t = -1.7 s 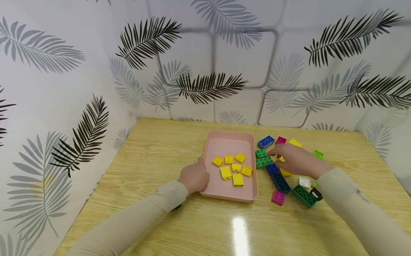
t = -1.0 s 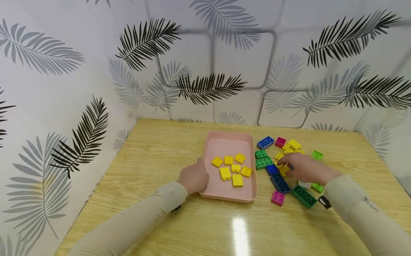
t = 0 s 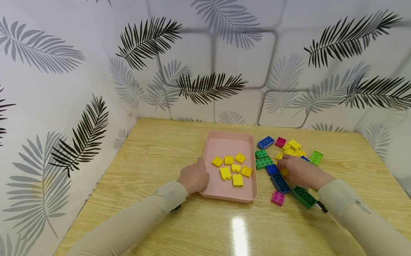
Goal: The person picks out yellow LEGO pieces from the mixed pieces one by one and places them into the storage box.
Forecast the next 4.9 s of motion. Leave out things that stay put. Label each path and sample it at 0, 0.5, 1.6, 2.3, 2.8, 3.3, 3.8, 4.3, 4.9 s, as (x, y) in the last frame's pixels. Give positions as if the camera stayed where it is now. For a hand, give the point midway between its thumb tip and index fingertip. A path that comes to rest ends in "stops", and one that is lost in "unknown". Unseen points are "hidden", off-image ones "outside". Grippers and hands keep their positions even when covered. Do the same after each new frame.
yellow square LEGO brick: (284, 171) (285, 171) (243, 142) (227, 143) (227, 147) (228, 151) stops
right hand: (275, 170) (275, 170) (237, 144) (223, 144) (223, 148) (233, 146) (256, 147) (270, 157) (274, 164)

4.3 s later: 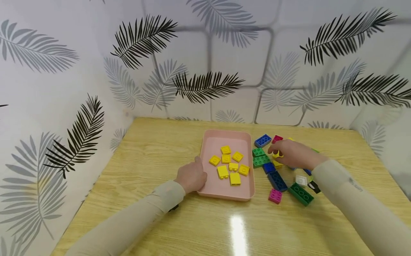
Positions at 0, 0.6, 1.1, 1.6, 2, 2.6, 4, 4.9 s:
yellow square LEGO brick: (277, 163) (277, 163) (278, 163) (272, 158) (256, 163) (243, 175) (244, 179) (244, 179)
right hand: (267, 155) (271, 162) (271, 163) (264, 158) (249, 163) (240, 175) (262, 154) (268, 156)

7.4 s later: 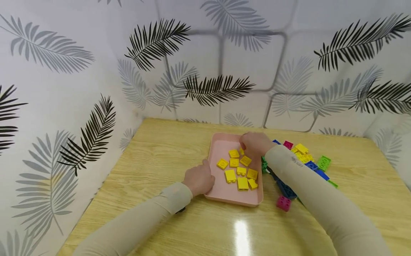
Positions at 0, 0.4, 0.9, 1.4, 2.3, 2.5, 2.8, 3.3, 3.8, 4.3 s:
yellow rectangular LEGO brick: (298, 154) (298, 154) (298, 154) (298, 154) (293, 157) (293, 156) (291, 155) (270, 152) (239, 148) (226, 148)
right hand: (242, 151) (244, 151) (260, 144) (277, 146) (286, 155) (285, 154) (282, 154) (263, 153) (235, 149) (224, 148)

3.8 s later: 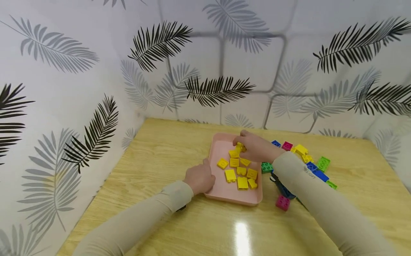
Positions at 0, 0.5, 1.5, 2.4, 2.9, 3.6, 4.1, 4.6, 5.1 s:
yellow rectangular LEGO brick: (240, 148) (227, 147) (220, 154) stops
right hand: (235, 149) (224, 148) (221, 153) (249, 146) (277, 142) (290, 147) (291, 149) (292, 150) (286, 149)

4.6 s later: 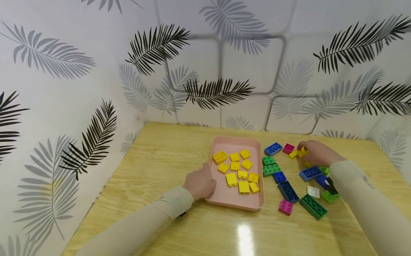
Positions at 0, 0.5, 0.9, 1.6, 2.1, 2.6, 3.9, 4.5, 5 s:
large yellow LEGO brick: (301, 152) (297, 151) (271, 163) (249, 194) (249, 198) stops
yellow square LEGO brick: (308, 164) (308, 164) (308, 164) (308, 164) (308, 164) (308, 164) (311, 158) (304, 157) (282, 158)
right hand: (293, 152) (287, 151) (263, 164) (243, 196) (243, 197) (248, 189) (297, 159) (294, 157) (271, 159)

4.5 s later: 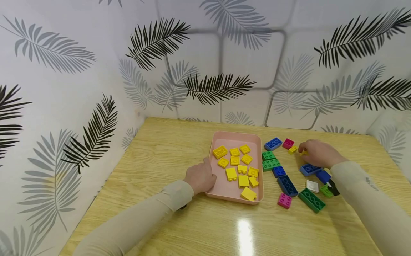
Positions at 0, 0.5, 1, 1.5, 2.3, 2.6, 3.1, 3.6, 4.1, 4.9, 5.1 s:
yellow square LEGO brick: (304, 153) (281, 153) (241, 175) (231, 187) (232, 191) stops
small narrow yellow LEGO brick: (293, 149) (293, 149) (293, 149) (293, 149) (293, 149) (293, 149) (293, 149) (292, 151) (292, 151) (288, 154) (280, 154)
right hand: (294, 153) (270, 155) (235, 177) (226, 187) (240, 174) (257, 160) (279, 151) (283, 152) (284, 152) (281, 155) (273, 155)

